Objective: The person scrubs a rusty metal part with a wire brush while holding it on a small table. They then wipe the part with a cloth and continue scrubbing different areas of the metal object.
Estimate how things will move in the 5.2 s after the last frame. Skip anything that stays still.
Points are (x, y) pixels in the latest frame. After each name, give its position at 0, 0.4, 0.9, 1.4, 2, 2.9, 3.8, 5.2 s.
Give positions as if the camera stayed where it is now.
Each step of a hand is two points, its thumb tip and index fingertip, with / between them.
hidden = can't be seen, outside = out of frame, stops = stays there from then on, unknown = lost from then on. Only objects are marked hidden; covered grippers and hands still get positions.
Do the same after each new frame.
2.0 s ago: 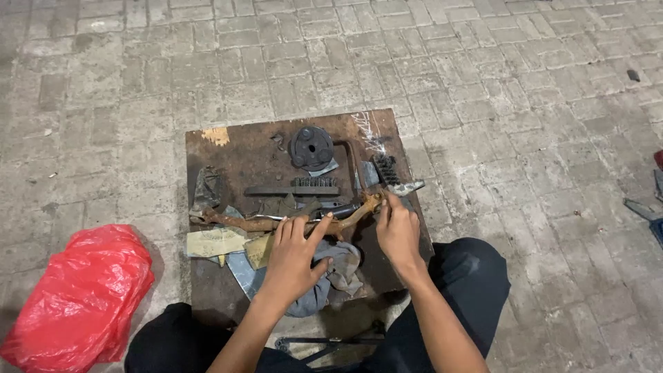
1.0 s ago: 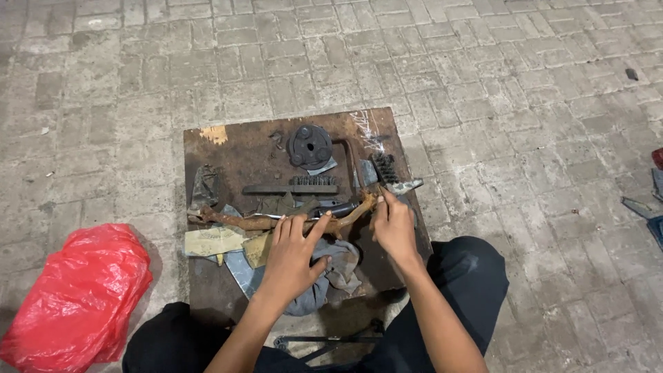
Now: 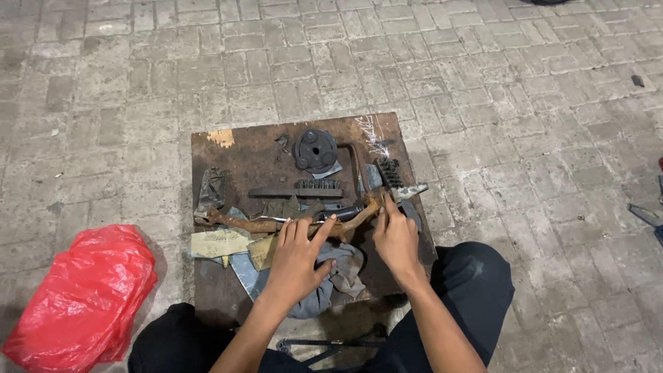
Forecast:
small piece of sandpaper: (382, 200) (382, 198) (380, 196) (381, 197) (382, 205) (368, 207) (353, 221) (360, 214)
right hand: (388, 211)/(390, 196) (387, 210)/(389, 193) (385, 211)/(387, 192) (388, 217)/(387, 197) (398, 218)/(384, 205) (381, 219)/(369, 207) (367, 226)/(351, 222) (371, 218)/(357, 214)

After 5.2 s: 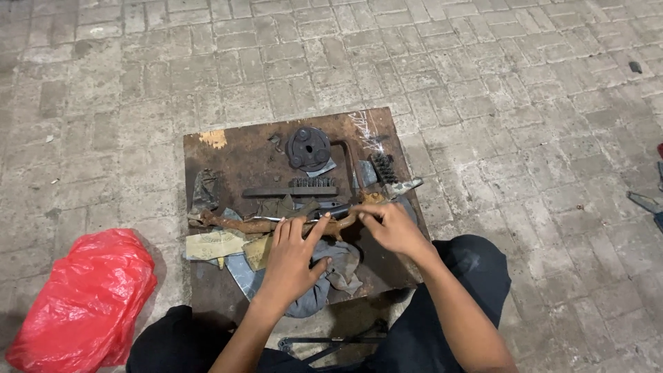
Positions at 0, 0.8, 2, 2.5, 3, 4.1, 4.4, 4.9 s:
small piece of sandpaper: (356, 212) (358, 211) (356, 210) (347, 222) (358, 208) (350, 219) (353, 215) (356, 212)
right hand: (367, 216)/(353, 213) (366, 218)/(353, 209) (365, 214)/(354, 209) (356, 226)/(342, 223) (366, 211)/(353, 207) (359, 223)/(346, 219) (360, 221)/(350, 219) (361, 218)/(352, 214)

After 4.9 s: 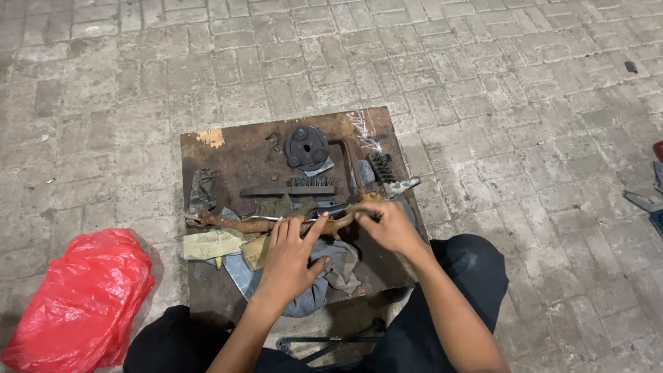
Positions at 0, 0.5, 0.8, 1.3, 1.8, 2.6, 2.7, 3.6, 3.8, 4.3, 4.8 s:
right hand: (360, 218)/(351, 214) (359, 219)/(349, 215) (360, 213)/(350, 210) (359, 217)/(347, 212) (356, 223)/(345, 220) (360, 218)/(348, 214) (366, 213)/(356, 207) (357, 220)/(343, 217) (364, 213)/(348, 206) (370, 221)/(357, 203) (369, 214)/(362, 208)

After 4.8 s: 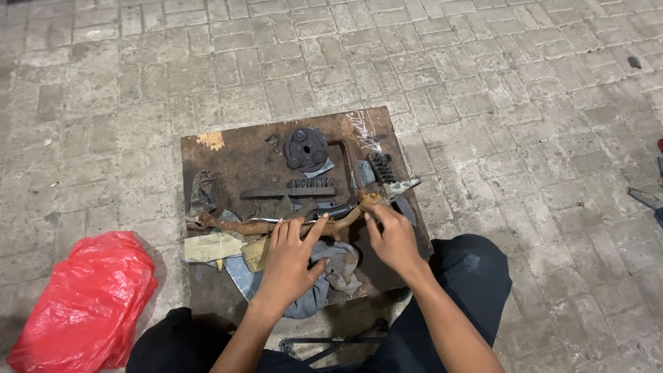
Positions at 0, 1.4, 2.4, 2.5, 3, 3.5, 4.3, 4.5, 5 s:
small piece of sandpaper: (366, 209) (358, 210) (354, 217) (358, 213) (354, 219) (358, 214) stops
right hand: (369, 214)/(362, 208) (365, 216)/(355, 209) (365, 222)/(349, 215) (367, 217)/(351, 210) (365, 226)/(350, 218) (369, 221)/(352, 212) (368, 221)/(353, 212) (366, 224)/(352, 217) (366, 218)/(352, 210)

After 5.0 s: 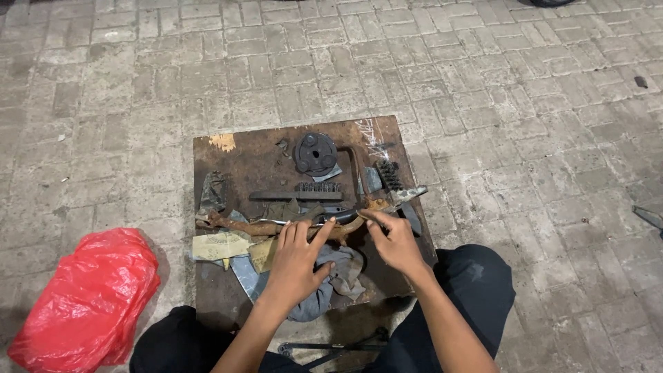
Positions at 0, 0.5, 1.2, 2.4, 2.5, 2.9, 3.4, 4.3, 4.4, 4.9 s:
small piece of sandpaper: (366, 217) (359, 222) (356, 228) (357, 223) (357, 224) (353, 227) (361, 215) (373, 210) stops
right hand: (372, 223)/(358, 214) (365, 229)/(353, 221) (362, 234)/(349, 227) (364, 229)/(350, 219) (363, 231)/(349, 221) (359, 233)/(345, 223) (368, 222)/(358, 217) (383, 217)/(373, 213) (388, 212)/(377, 205) (383, 214)/(373, 208)

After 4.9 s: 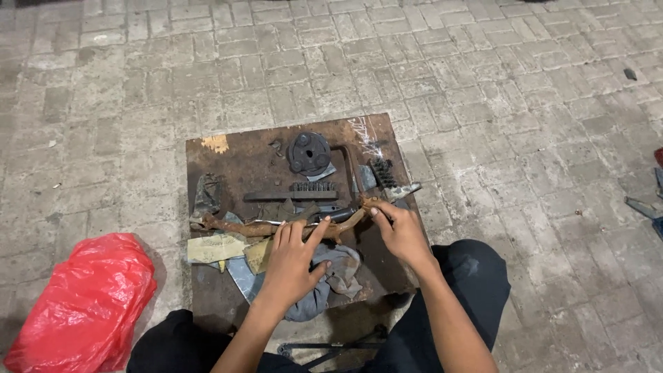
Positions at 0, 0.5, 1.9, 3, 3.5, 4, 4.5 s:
small piece of sandpaper: (370, 207) (365, 201) (357, 212) (354, 217) (354, 213) (348, 224) (353, 219)
right hand: (378, 212)/(368, 207) (372, 209)/(367, 201) (359, 209)/(350, 215) (356, 220)/(348, 220) (362, 217)/(355, 216) (354, 226)/(342, 226) (355, 222)/(345, 223)

